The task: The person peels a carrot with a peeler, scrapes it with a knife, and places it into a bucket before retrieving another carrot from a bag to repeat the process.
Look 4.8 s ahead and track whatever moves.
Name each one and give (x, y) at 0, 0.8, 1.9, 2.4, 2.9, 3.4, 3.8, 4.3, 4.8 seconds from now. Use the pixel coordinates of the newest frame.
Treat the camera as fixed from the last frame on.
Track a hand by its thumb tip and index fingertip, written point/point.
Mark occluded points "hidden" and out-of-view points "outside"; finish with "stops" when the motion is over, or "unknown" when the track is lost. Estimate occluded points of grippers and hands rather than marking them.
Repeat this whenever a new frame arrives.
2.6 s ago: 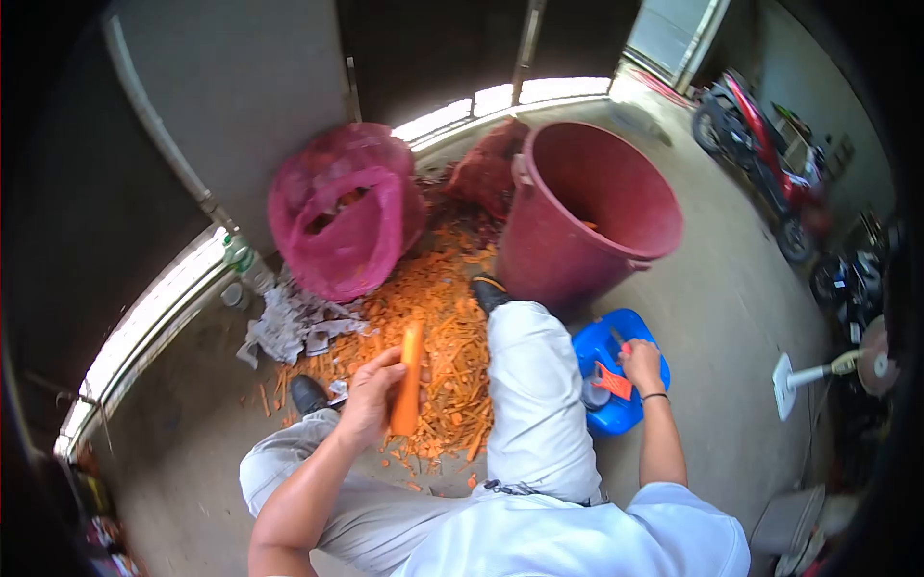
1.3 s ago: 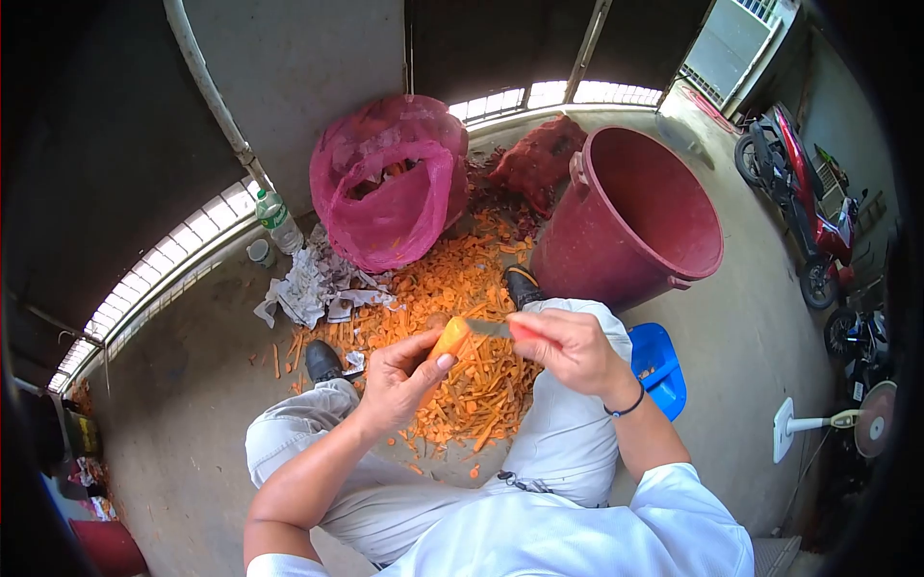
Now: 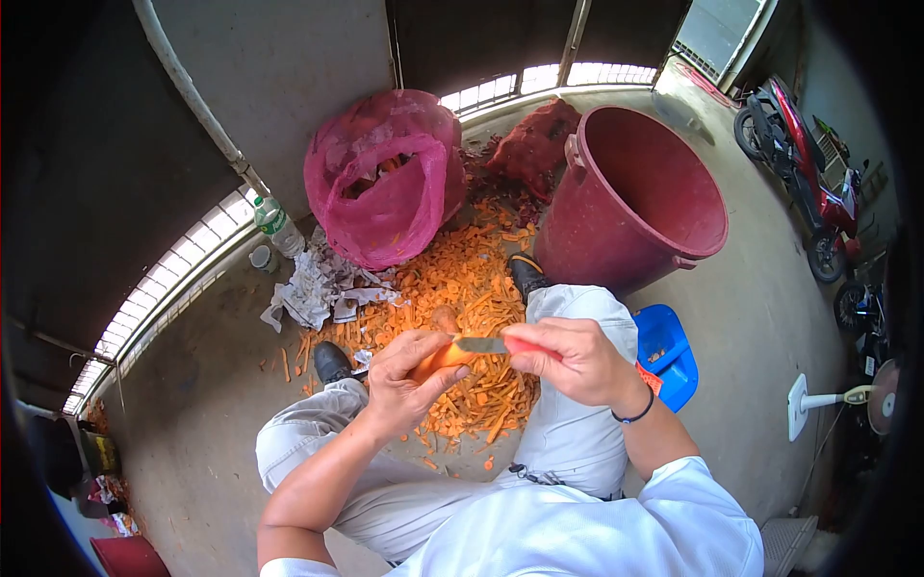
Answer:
slim peeled carrot: (440, 359) (411, 340) (442, 354) (448, 364) (442, 363) (455, 372) (451, 369) (454, 384) (448, 380)
red-handled knife: (505, 345) (509, 338) (477, 364) (478, 376) (492, 353) (478, 382) (507, 339) (506, 324) (495, 339)
left hand: (464, 373)/(451, 340) (387, 307)/(391, 305) (460, 379)/(446, 353) (466, 393)/(455, 359) (463, 385)/(451, 355) (470, 399)/(457, 359) (472, 397)/(462, 355) (458, 419)/(466, 368) (439, 405)/(446, 364)
right hand: (516, 366)/(509, 337) (499, 355)/(497, 333) (483, 387)/(501, 367) (485, 398)/(506, 374) (498, 361)/(507, 353) (486, 403)/(511, 381) (507, 356)/(524, 348) (508, 349)/(526, 340) (494, 364)/(515, 349)

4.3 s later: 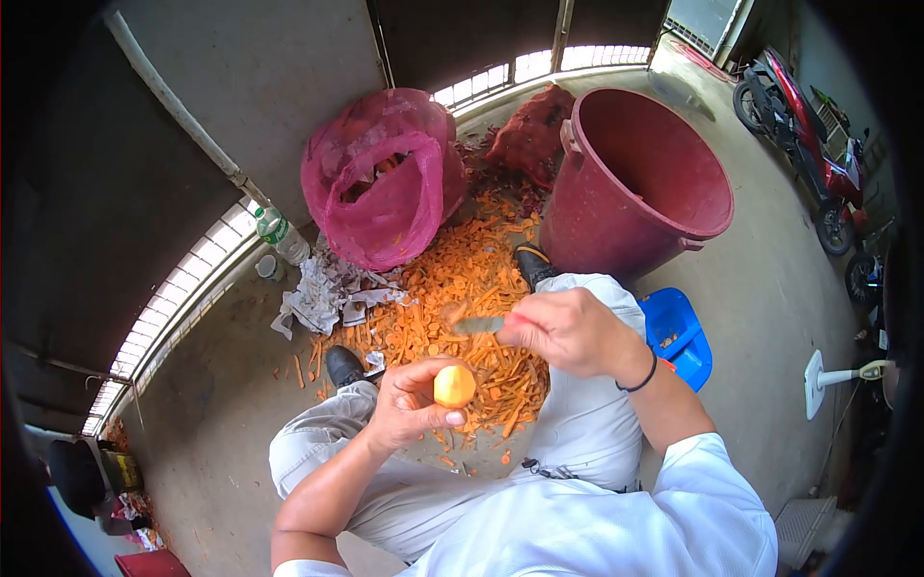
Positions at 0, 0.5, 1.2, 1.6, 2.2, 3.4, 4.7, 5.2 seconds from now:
slim peeled carrot: (453, 387) (445, 383) (448, 382) (446, 381) (447, 377) (444, 310) (423, 297) (424, 311)
red-handled knife: (502, 323) (492, 340) (486, 371) (489, 370) (504, 311) (504, 276) (456, 320) (462, 288)
left hand: (459, 421)/(466, 369) (437, 410)/(444, 367) (444, 412)/(444, 372) (450, 412)/(444, 368) (459, 403)/(444, 360) (437, 343)/(419, 301) (417, 354)/(425, 294) (429, 380)/(428, 303)
right hand: (505, 349)/(524, 337) (491, 365)/(514, 348) (495, 386)/(510, 373) (496, 396)/(517, 375) (503, 341)/(525, 328) (473, 302)/(467, 273) (454, 330)/(464, 313) (457, 302)/(477, 292)

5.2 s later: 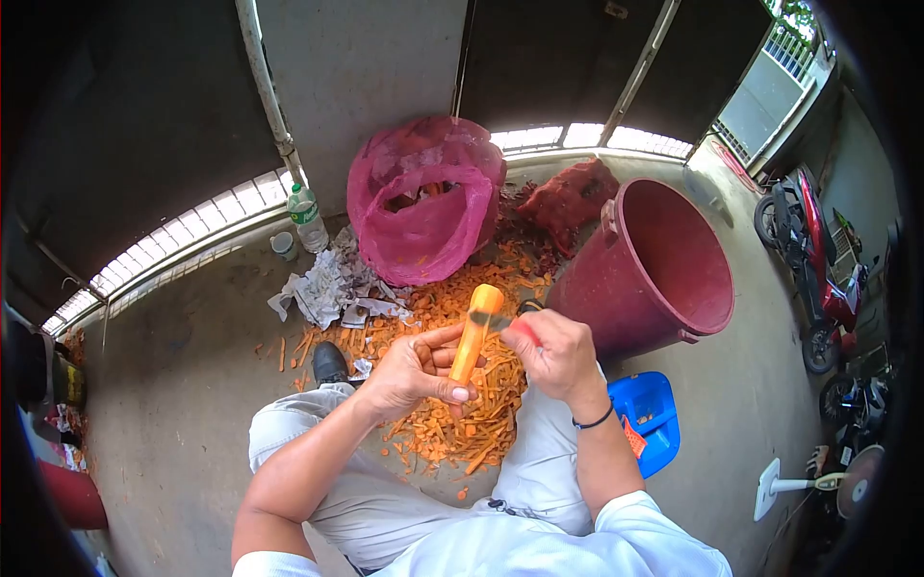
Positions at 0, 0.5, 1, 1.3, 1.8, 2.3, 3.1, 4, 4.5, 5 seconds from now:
slim peeled carrot: (474, 335) (455, 325) (479, 344) (482, 347) (471, 339) (498, 354) (678, 287) hidden hidden hidden
red-handled knife: (513, 325) (519, 315) (525, 303) (546, 313) (550, 308) (544, 311) (696, 312) (662, 393) (646, 410) (646, 410)
orange peeler: (634, 439) (634, 439) (634, 439) (634, 439) (634, 439) (634, 439) (634, 439) (634, 439) (632, 437) (614, 292)
left hand: (467, 396)/(473, 329) (471, 377)/(444, 310) (487, 404)/(472, 322) (483, 404)/(469, 327) (473, 368)/(486, 334) (496, 366)/(512, 358) (472, 324)/(474, 343) (472, 328)/(481, 338) (461, 312)/(467, 317) (419, 255)/(417, 251)
right hand: (507, 335)/(523, 332) (515, 323)/(539, 328) (486, 323)/(501, 281) (508, 327)/(503, 298) (528, 295)/(523, 290) (523, 314)/(521, 298) (710, 286)/(701, 288) (668, 396)/(677, 392) (631, 452)/(637, 430) (609, 301)/(613, 283)

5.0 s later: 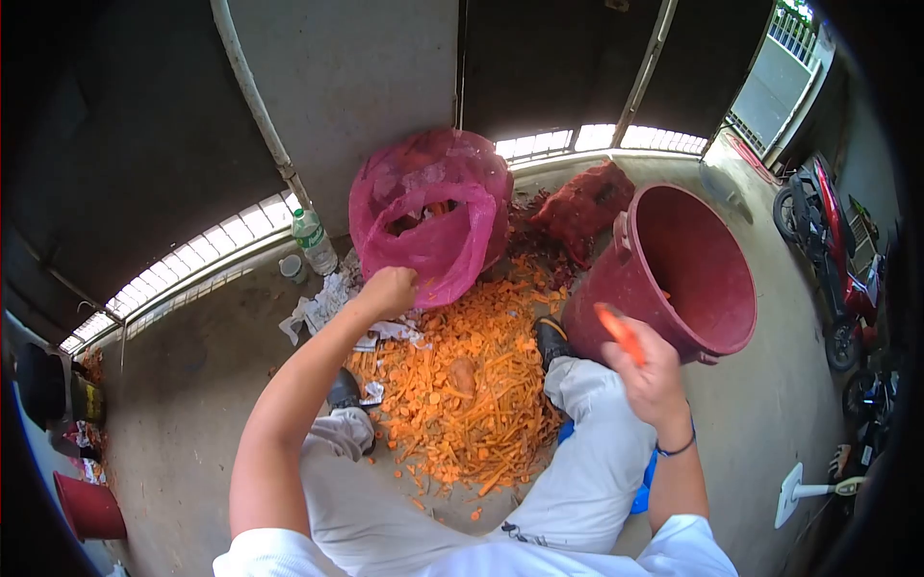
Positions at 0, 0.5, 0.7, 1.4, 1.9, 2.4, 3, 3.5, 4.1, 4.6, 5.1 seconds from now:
orange peeler: (621, 333) (532, 309) (530, 315) (532, 322) (546, 319) (544, 307) (549, 292) (503, 314) (481, 346) (520, 302) (474, 356)
thick tapered carrot: hidden hidden hidden hidden hidden (427, 198) (415, 260) (425, 326) (442, 341) (452, 368) (433, 356)
left hand: (416, 287)/(415, 281) (440, 271)/(439, 266) (442, 272)/(436, 270) (447, 226)/(433, 230) (453, 219)/(435, 220) (408, 206)/(400, 189) (396, 242)/(424, 247) (412, 311)/(440, 312) (434, 316)/(450, 329) (449, 346)/(465, 358) (424, 332)/(446, 341)
right hand: (613, 346)/(619, 324) (525, 320)/(543, 313) (527, 320)/(544, 316) (534, 330)/(550, 324) (551, 326)/(564, 326) (547, 316)/(561, 318) (543, 298)/(538, 283) (512, 321)/(499, 301) (489, 345)/(492, 323) (528, 303)/(531, 288) (480, 359)/(486, 333)

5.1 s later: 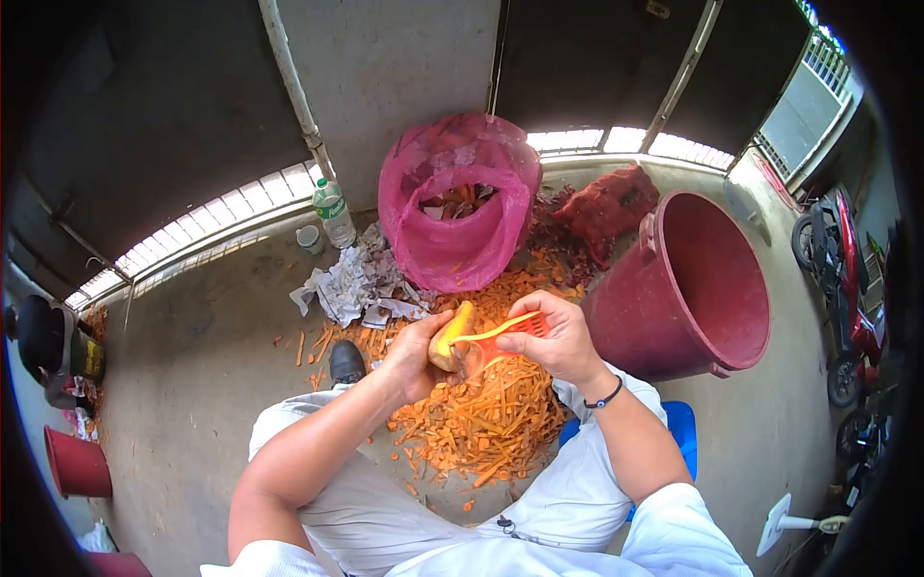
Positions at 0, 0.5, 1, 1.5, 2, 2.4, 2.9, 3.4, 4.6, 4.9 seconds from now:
orange peeler: (497, 338) (499, 343) (533, 294) (513, 321) (507, 333) (513, 324) (514, 323) (577, 284) (511, 331) (496, 342)
thick tapered carrot: (452, 335) (476, 344) (455, 339) (466, 351) (458, 342) (469, 347) (458, 341) (469, 348) (461, 341) (465, 339)
left hand: (445, 309)/(467, 320) (474, 314)/(491, 328) (447, 316)/(472, 326) (460, 322)/(481, 334) (446, 325)/(471, 335) (460, 325)/(482, 327) (448, 320)/(469, 331) (453, 325)/(479, 334) (444, 320)/(471, 329) (445, 322)/(470, 321)
right hand: (503, 340)/(511, 315) (504, 344)/(508, 324) (538, 291)/(550, 282) (511, 322)/(520, 305) (511, 332)/(522, 314) (512, 325)/(521, 307) (513, 328)/(525, 310) (579, 280)/(591, 273) (510, 330)/(522, 314) (496, 342)/(510, 322)

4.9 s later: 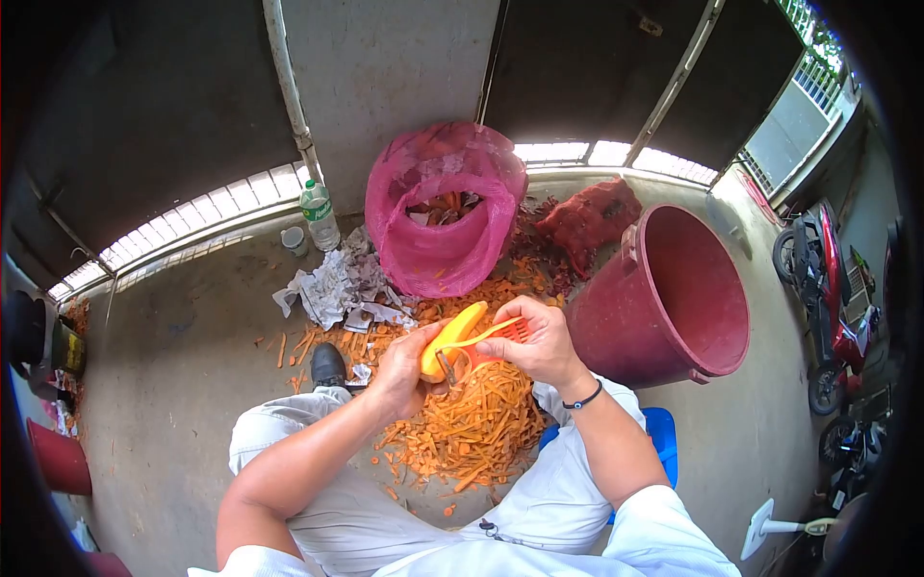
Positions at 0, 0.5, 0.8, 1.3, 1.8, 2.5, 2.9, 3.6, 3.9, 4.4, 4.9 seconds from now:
orange peeler: (484, 343) (547, 291) (527, 309) (515, 309) (482, 348) (548, 290) (475, 349) (549, 289) (470, 358) (551, 284) (464, 355)
thick tapered carrot: (452, 340) (460, 352) (445, 342) (452, 356) (446, 344) (455, 361) (441, 344) (448, 354) (447, 350) (447, 363) (441, 349)
left hand: (434, 323)/(457, 324) (444, 333)/(468, 335) (430, 325)/(446, 337) (443, 332)/(458, 350) (433, 326)/(451, 339) (444, 339)/(459, 355) (434, 324)/(452, 338) (442, 334)/(457, 353) (434, 328)/(451, 339) (438, 342)/(455, 356) (432, 328)/(447, 337)
right hand: (484, 343)/(497, 324) (547, 285)/(559, 280) (528, 305)/(541, 293) (516, 305)/(529, 295) (482, 349)/(492, 332) (549, 285)/(560, 278) (477, 351)/(488, 331) (554, 282)/(566, 277) (473, 358)/(486, 342) (556, 278)/(566, 275) (468, 358)/(483, 340)

